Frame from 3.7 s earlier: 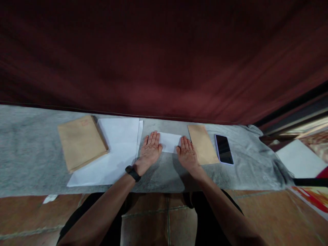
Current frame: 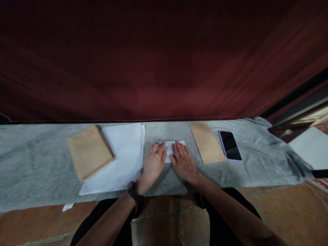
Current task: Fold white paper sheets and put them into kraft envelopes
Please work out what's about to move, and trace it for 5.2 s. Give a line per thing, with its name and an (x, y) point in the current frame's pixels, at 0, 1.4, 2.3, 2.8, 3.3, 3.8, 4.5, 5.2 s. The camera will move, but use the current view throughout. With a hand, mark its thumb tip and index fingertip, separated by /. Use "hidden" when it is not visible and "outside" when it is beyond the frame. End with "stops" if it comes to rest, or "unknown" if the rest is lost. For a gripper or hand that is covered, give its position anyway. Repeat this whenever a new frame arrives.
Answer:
left hand: (165, 152)/(165, 144) (177, 169)/(176, 155) (176, 172)/(176, 157) (175, 170)/(175, 156) (167, 154)/(164, 143) (181, 166)/(181, 152) (179, 165)/(180, 155) (163, 154)/(160, 142)
right hand: (172, 157)/(174, 145) (179, 155)/(183, 144) (180, 172)/(183, 158) (174, 160)/(173, 150) (179, 154)/(182, 143) (184, 152)/(181, 143) (176, 153)/(175, 143) (181, 155)/(183, 143)

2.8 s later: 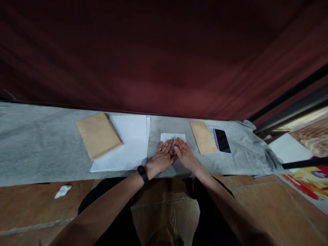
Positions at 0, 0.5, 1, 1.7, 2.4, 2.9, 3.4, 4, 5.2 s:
folded white paper sheet: (173, 142) (173, 142) (173, 142) (173, 142) (173, 142) (173, 142) (173, 142) (173, 142) (185, 132)
left hand: (176, 157)/(176, 146) (169, 144)/(167, 135) (181, 154)/(181, 143) (180, 153)/(180, 145) (166, 143)/(163, 133) (164, 143)/(162, 133) (177, 150)/(177, 140) (165, 137)/(165, 131) (176, 136)/(174, 132)
right hand: (176, 148)/(175, 141) (179, 145)/(182, 136) (184, 143)/(182, 136) (178, 143)/(176, 136) (181, 145)/(183, 135) (175, 151)/(178, 139) (178, 150)/(180, 139) (177, 150)/(182, 139) (188, 134)/(181, 134)

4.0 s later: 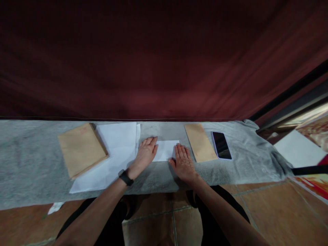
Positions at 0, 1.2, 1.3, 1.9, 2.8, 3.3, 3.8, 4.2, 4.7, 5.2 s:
folded white paper sheet: (166, 150) (177, 141) (176, 142) (164, 151) stops
left hand: (156, 146)/(157, 138) (166, 146)/(165, 140) (164, 147)/(163, 139) (152, 146)/(154, 133) (165, 159)/(162, 146) (161, 157)/(160, 145) (158, 156)/(156, 144) (167, 169)/(165, 153) (160, 166)/(158, 151) (161, 166)/(161, 152)
right hand: (170, 160)/(175, 147) (180, 143)/(174, 142) (178, 144)/(174, 144) (178, 154)/(177, 153) (179, 150)/(178, 147) (166, 157)/(167, 145) (169, 157)/(174, 145) (170, 157)/(174, 144) (173, 157)/(176, 145) (162, 172)/(166, 156)

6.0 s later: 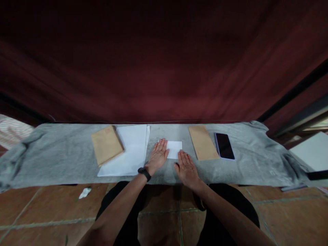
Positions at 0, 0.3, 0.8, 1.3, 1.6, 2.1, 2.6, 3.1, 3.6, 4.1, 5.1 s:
left hand: (167, 151)/(166, 142) (169, 155)/(170, 145) (167, 158)/(167, 148) (168, 158)/(167, 147) (168, 158)/(167, 147) (168, 157)/(167, 147) (167, 157)/(166, 147) (165, 164)/(168, 154) (169, 162)/(170, 152) (169, 160)/(170, 149) (170, 164)/(171, 153)
right hand: (176, 165)/(179, 154) (175, 157)/(175, 148) (171, 156)/(172, 147) (172, 156)/(172, 147) (171, 156)/(172, 147) (172, 156)/(172, 147) (173, 155)/(175, 147) (169, 163)/(170, 153) (173, 169)/(177, 158) (176, 146)/(175, 140) (179, 168)/(173, 163)

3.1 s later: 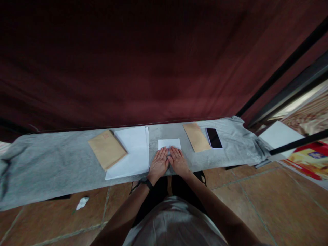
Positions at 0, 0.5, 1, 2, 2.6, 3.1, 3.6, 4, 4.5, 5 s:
left hand: (168, 160)/(168, 151) (171, 158)/(170, 149) (171, 156)/(170, 146) (172, 159)/(172, 150) (169, 159)/(167, 149) (170, 170)/(171, 159) (171, 173)/(170, 160) (170, 171)/(167, 158) (169, 157)/(164, 148) (167, 158)/(162, 149)
right hand: (170, 158)/(170, 149) (175, 162)/(177, 153) (174, 143)/(172, 138) (180, 161)/(174, 158) (172, 154)/(173, 146) (173, 154)/(174, 145) (174, 156)/(174, 147) (181, 157)/(182, 148) (174, 163)/(174, 154) (177, 148)/(174, 144)

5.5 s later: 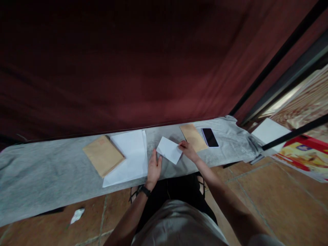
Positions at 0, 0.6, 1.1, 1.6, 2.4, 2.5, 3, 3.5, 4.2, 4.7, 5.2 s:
folded white paper sheet: (170, 150) (170, 157) (169, 150) (171, 150) stops
left hand: (160, 157)/(155, 149) (161, 156)/(160, 156) (152, 149)/(157, 151) (165, 155)/(163, 157) (167, 158)/(167, 153) (175, 161)/(173, 153) (175, 165)/(171, 153) (174, 167)/(171, 155) (171, 158)/(169, 150) (173, 165)/(172, 154) (172, 165)/(170, 154)
right hand: (178, 146)/(178, 147) (181, 150)/(178, 150) (180, 153)/(176, 152) (179, 146)/(178, 144) (173, 160)/(173, 151) (174, 162)/(172, 153) (178, 158)/(178, 149) (174, 160)/(174, 151) (176, 160)/(176, 151) (170, 161)/(169, 151) (177, 161)/(179, 151)

